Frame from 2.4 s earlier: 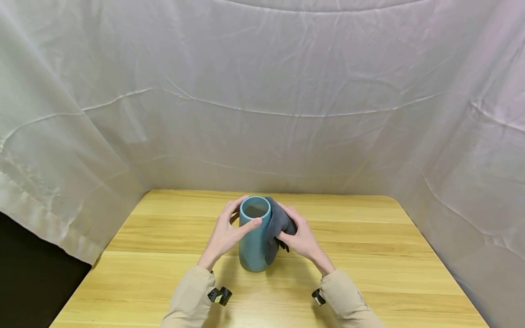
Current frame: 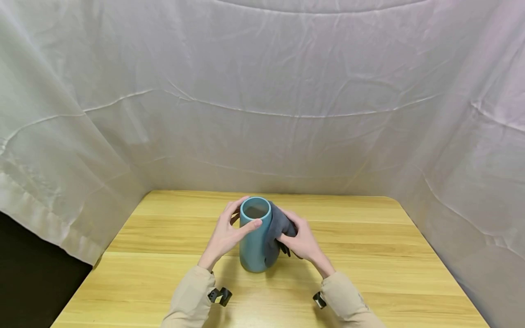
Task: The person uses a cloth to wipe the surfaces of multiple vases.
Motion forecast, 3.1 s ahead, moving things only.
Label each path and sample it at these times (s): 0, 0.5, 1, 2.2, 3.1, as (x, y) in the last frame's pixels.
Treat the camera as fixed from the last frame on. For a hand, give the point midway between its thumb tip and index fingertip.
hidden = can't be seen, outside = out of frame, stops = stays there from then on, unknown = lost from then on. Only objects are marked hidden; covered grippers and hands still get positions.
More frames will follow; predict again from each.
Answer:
dark gray cloth: (277, 231) (277, 242) (277, 237) stops

